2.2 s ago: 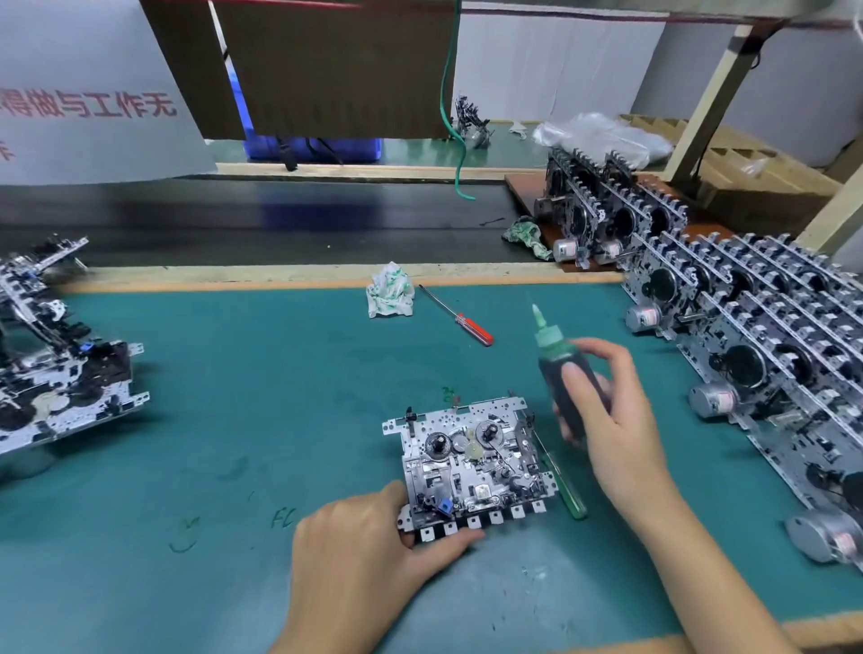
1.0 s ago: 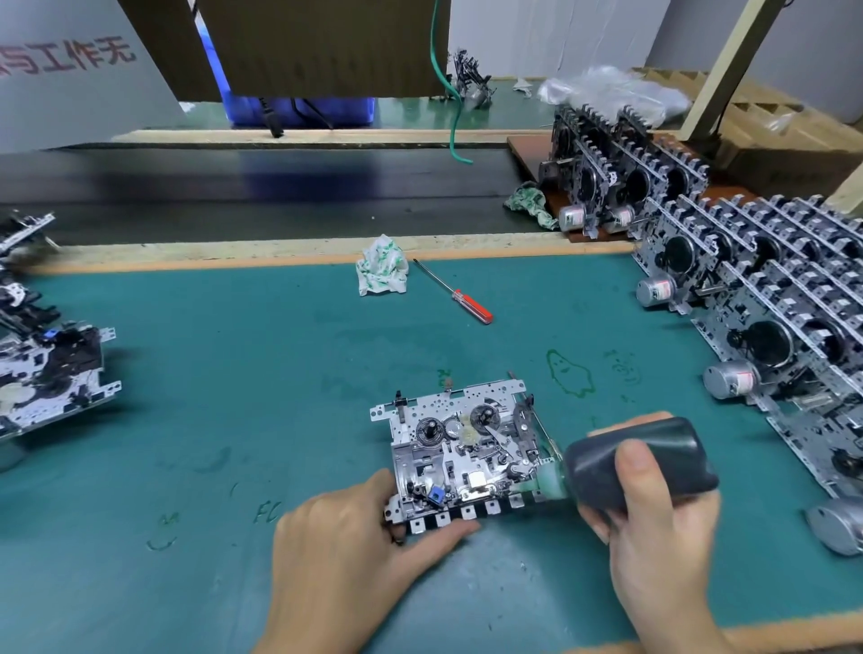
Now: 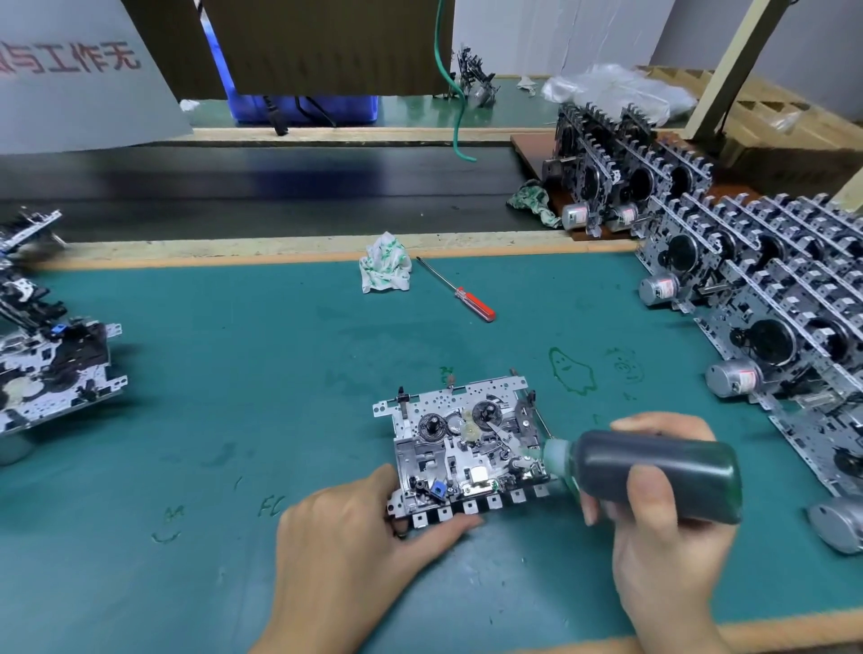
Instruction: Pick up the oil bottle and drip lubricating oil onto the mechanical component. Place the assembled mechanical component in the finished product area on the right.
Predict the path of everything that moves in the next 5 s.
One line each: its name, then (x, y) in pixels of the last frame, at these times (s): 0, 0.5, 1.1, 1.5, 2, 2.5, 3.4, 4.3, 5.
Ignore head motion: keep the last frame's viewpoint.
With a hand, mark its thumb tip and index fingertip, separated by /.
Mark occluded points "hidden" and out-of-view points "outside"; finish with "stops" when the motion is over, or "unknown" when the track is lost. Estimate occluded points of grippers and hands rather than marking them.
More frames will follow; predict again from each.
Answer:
dark oil bottle with green nozzle: (645, 473) (596, 370) (462, 321) (456, 324) stops
metal cassette deck mechanism: (464, 449) (317, 439) (471, 412) (469, 439) (471, 434) (474, 432) (468, 434) (645, 317) (711, 333)
left hand: (475, 492)/(383, 526) (342, 504)/(256, 467) (529, 504)/(513, 457) (448, 546)/(458, 361) (430, 506)/(442, 366) (456, 513)/(444, 357) (467, 525)/(438, 375) (629, 368)/(593, 330) (714, 389)/(674, 345)
right hand: (640, 456)/(627, 425) (572, 398)/(581, 351) (456, 336)/(457, 297) (486, 355)/(490, 303) (524, 369)/(522, 354) (528, 369)/(524, 357) (526, 419)/(524, 480) (677, 256)/(702, 305) (715, 263)/(750, 268)

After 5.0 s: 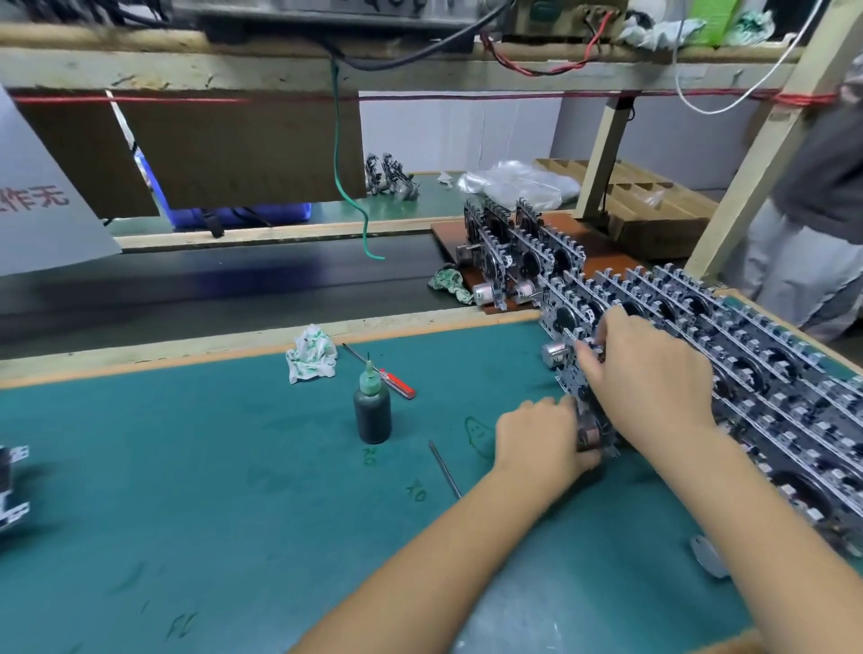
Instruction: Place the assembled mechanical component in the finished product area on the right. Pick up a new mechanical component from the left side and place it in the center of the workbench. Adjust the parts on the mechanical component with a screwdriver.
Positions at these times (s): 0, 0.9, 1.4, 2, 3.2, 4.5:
metal cassette deck mechanism: (9, 488) outside outside (362, 545) (382, 535) (321, 512)
left hand: (603, 440)/(568, 403) outside outside (365, 483)/(358, 493) (373, 625)/(356, 450) (253, 468)/(403, 480)
right hand: (575, 334)/(603, 335) outside/(20, 511) outside/(49, 497) (395, 482)/(428, 506) (443, 478)/(452, 494) (350, 580)/(320, 537)

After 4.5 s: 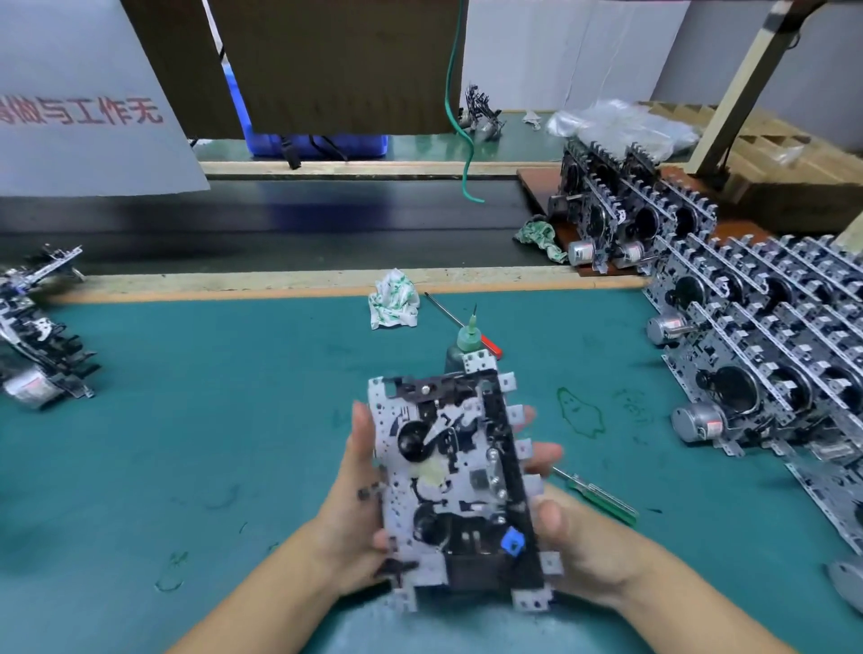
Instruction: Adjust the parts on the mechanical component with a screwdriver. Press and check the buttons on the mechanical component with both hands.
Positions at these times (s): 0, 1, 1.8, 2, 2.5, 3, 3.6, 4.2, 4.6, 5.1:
metal cassette deck mechanism: (456, 485) (435, 472) (434, 474) (435, 474) (438, 475) (439, 474) (443, 469) (442, 460) (444, 514) (479, 503)
green-handled screwdriver: (591, 494) (545, 491) (539, 508) (539, 510) (570, 527) (571, 532) (575, 519) (579, 518) (589, 491) (601, 463)
left hand: (371, 421)/(505, 450) (385, 395)/(442, 430) (394, 400)/(446, 445) (397, 399)/(446, 443) (405, 400)/(446, 435) (402, 397)/(465, 441) (389, 392)/(485, 437) (377, 387)/(477, 435) (428, 409)/(491, 450) (448, 548)/(390, 512)
right hand: (495, 569)/(440, 505) (488, 461)/(513, 498) (474, 470)/(508, 529) (474, 471)/(511, 535) (470, 471)/(546, 528) (482, 463)/(554, 539) (501, 449)/(533, 516) (508, 435)/(536, 504) (528, 513)/(501, 453) (511, 564)/(559, 528)

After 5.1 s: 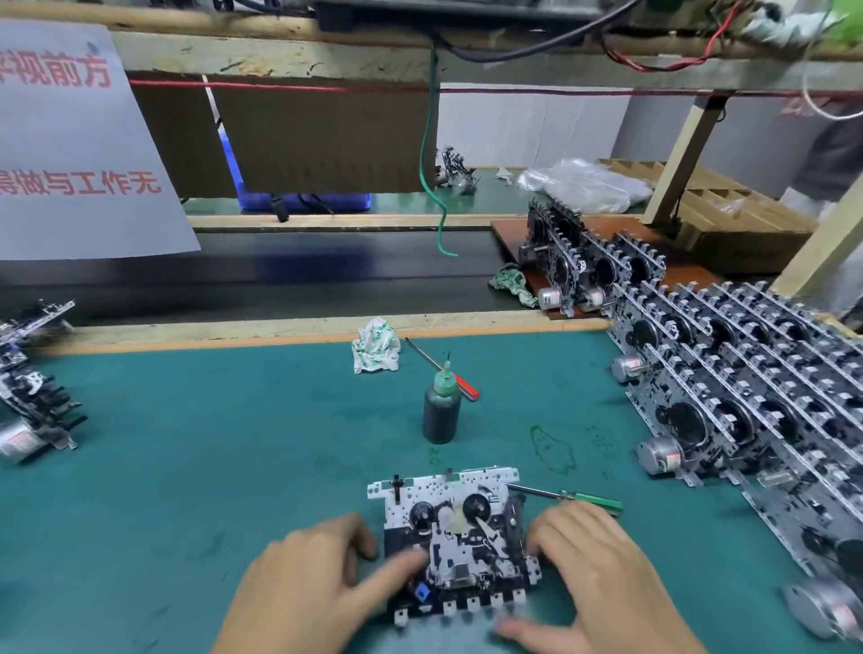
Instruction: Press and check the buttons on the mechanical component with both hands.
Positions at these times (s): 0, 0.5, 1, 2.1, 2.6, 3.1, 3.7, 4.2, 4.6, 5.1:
metal cassette deck mechanism: (456, 542) (451, 532) (459, 548) (460, 540) (462, 543) (461, 542) (448, 501) (456, 497) stops
left hand: (425, 585)/(371, 556) (456, 623)/(391, 610) outside/(392, 634) (464, 648)/(378, 606) (463, 646)/(388, 628) (460, 637)/(363, 614) (402, 449)/(354, 544) (474, 476)/(485, 452) (462, 464)/(486, 452) (462, 460)/(485, 451)
right hand: (487, 602)/(534, 565) (485, 586)/(533, 572) (477, 611)/(540, 574) (486, 595)/(538, 572) (491, 592)/(548, 578) (493, 596)/(547, 589) (492, 442)/(525, 529) (466, 510)/(472, 465) (465, 505)/(470, 461) (488, 525)/(508, 500)

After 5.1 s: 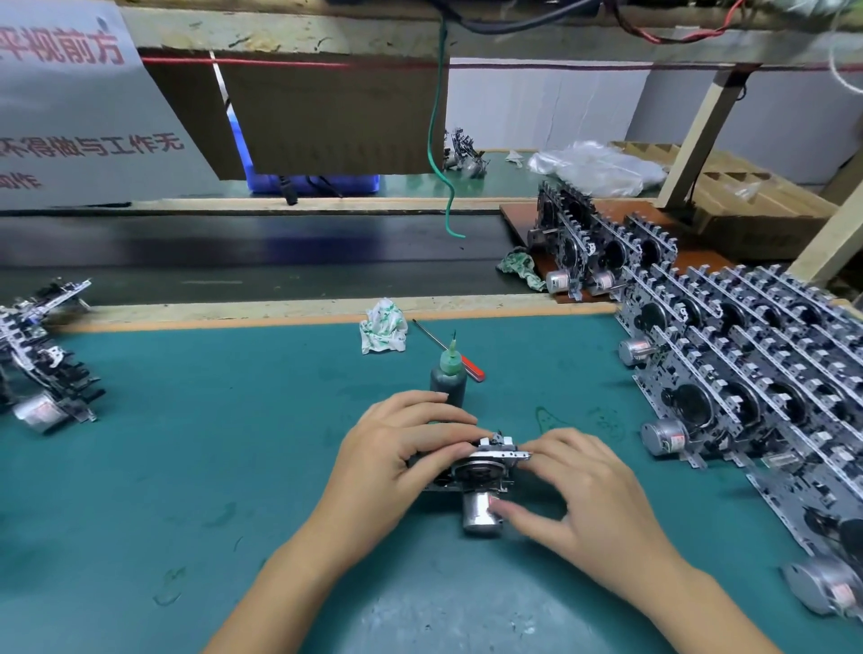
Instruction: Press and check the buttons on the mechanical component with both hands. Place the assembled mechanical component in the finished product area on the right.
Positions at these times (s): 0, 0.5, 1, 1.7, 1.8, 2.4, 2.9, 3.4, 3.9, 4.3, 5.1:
metal cassette deck mechanism: (461, 469) (461, 467) (463, 469) (462, 469) (463, 469) (462, 469) (460, 468) (446, 469) (410, 495) (458, 501) (472, 486)
left hand: (467, 434)/(490, 427) (464, 436)/(486, 424) (467, 435)/(493, 419) (470, 438)/(491, 427) (473, 439)/(492, 429) (470, 433)/(491, 427) (470, 435)/(492, 429) (428, 447)/(430, 435) (441, 416)/(449, 395) (480, 544)/(474, 479) (453, 559)/(435, 409)
right hand: (491, 498)/(511, 476) (472, 483)/(472, 441) (480, 486)/(485, 417) (467, 479)/(470, 435) (462, 480)/(468, 442) (471, 490)/(470, 435) (485, 490)/(506, 468) (457, 448)/(500, 443) (430, 455)/(475, 494) (497, 478)/(528, 534) (522, 461)/(561, 511)

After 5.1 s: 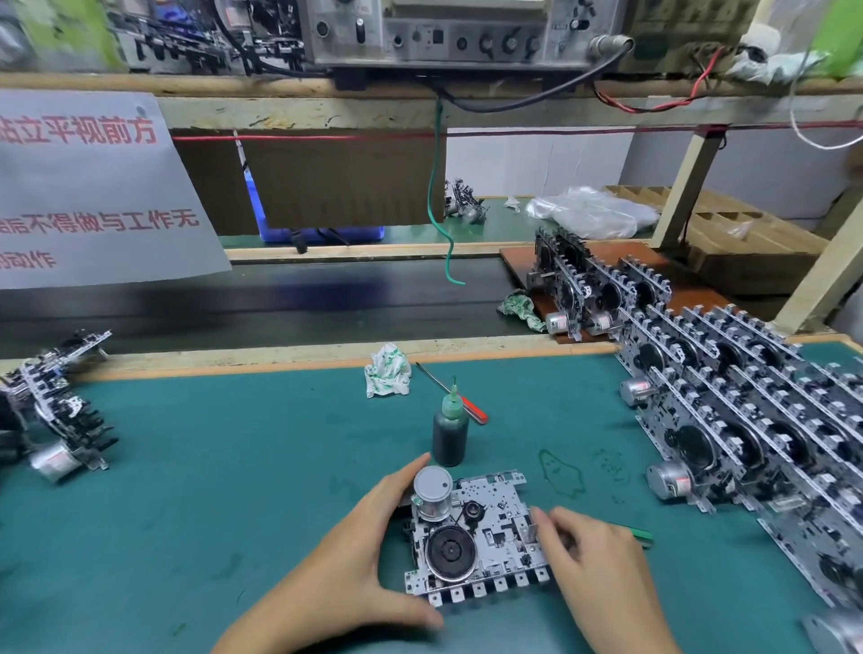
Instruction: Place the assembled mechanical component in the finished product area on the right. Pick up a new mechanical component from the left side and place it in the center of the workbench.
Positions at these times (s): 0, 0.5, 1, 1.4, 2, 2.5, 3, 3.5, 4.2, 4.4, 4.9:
dark oil bottle with green nozzle: (450, 432) (450, 432) (450, 432) (450, 432) (450, 432) (450, 432) (450, 432) (450, 432) (450, 432) (454, 413) (392, 472)
metal cassette deck mechanism: (476, 534) (476, 535) (476, 535) (473, 537) (474, 536) (478, 566) (554, 512) (601, 361) (616, 363) (608, 379) (608, 379)
left hand: (457, 614)/(437, 455) (448, 602)/(438, 458) (468, 602)/(457, 471) (472, 631)/(441, 463) (469, 636)/(425, 448) (489, 613)/(470, 540) (566, 588)/(534, 532) (590, 391)/(567, 363) (609, 396)/(590, 383) (584, 374)/(575, 351) (248, 483)/(256, 474)
right hand: (526, 507)/(567, 561) (527, 516)/(563, 567) (530, 516)/(552, 563) (528, 514)/(550, 563) (526, 515)/(547, 564) (549, 539)/(561, 621) (579, 469)/(610, 528) (600, 311)/(627, 341) (607, 315)/(627, 305) (569, 309)/(590, 326) (228, 471)/(256, 481)

